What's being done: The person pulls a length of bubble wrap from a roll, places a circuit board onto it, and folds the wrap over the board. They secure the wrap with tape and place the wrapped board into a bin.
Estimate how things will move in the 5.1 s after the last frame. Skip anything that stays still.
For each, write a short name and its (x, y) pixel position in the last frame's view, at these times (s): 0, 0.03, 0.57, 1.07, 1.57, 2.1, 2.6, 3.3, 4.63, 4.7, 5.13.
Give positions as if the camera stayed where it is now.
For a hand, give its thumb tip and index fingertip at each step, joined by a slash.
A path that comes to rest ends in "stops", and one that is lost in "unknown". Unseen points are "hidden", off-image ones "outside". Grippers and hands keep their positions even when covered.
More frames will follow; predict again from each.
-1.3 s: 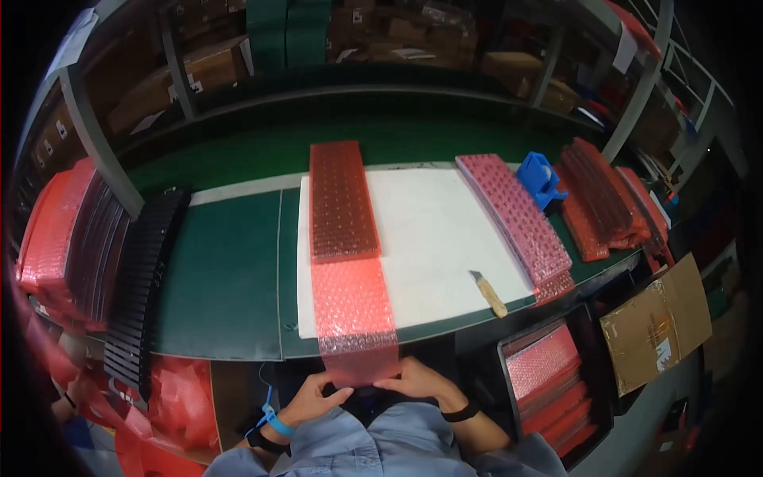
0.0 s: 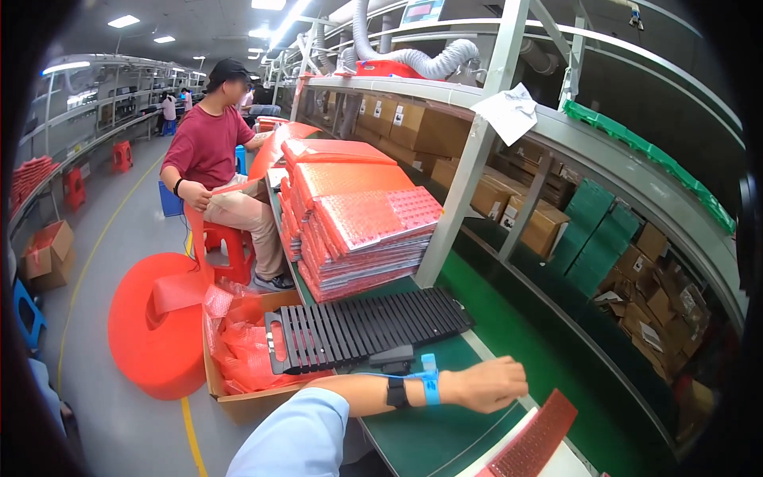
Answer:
left hand: (514, 389)/(519, 388) (511, 392)/(516, 391) (489, 406)/(496, 404) (498, 405)/(502, 404) (501, 401)/(507, 400) (503, 397)/(508, 398) unknown

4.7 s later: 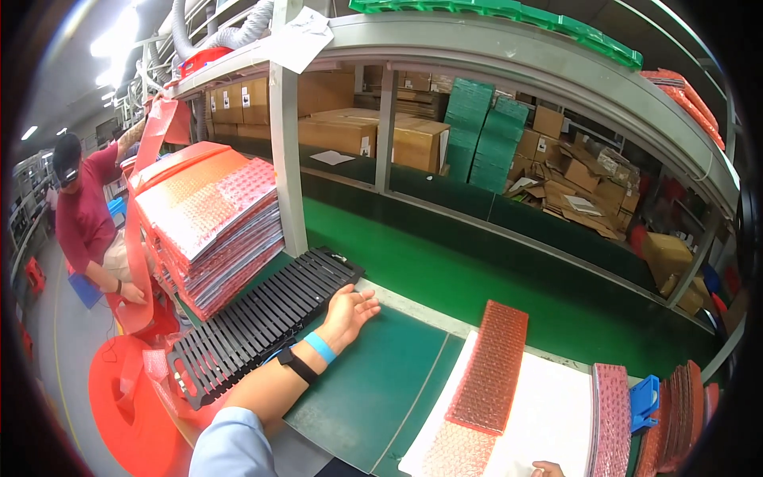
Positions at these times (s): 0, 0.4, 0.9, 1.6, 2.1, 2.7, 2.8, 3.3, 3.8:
black slotted board rack: (262, 322) (262, 322) (262, 322) (256, 318) (251, 319) (241, 321) (241, 321) (266, 342) (266, 342)
left hand: (364, 295)/(353, 281) (363, 290)/(352, 279) (348, 277)/(339, 260) (344, 285)/(346, 264) (341, 285)/(345, 267) (334, 278)/(337, 271) (334, 278)/(338, 271) (417, 223)/(424, 219) (262, 234)/(269, 211)

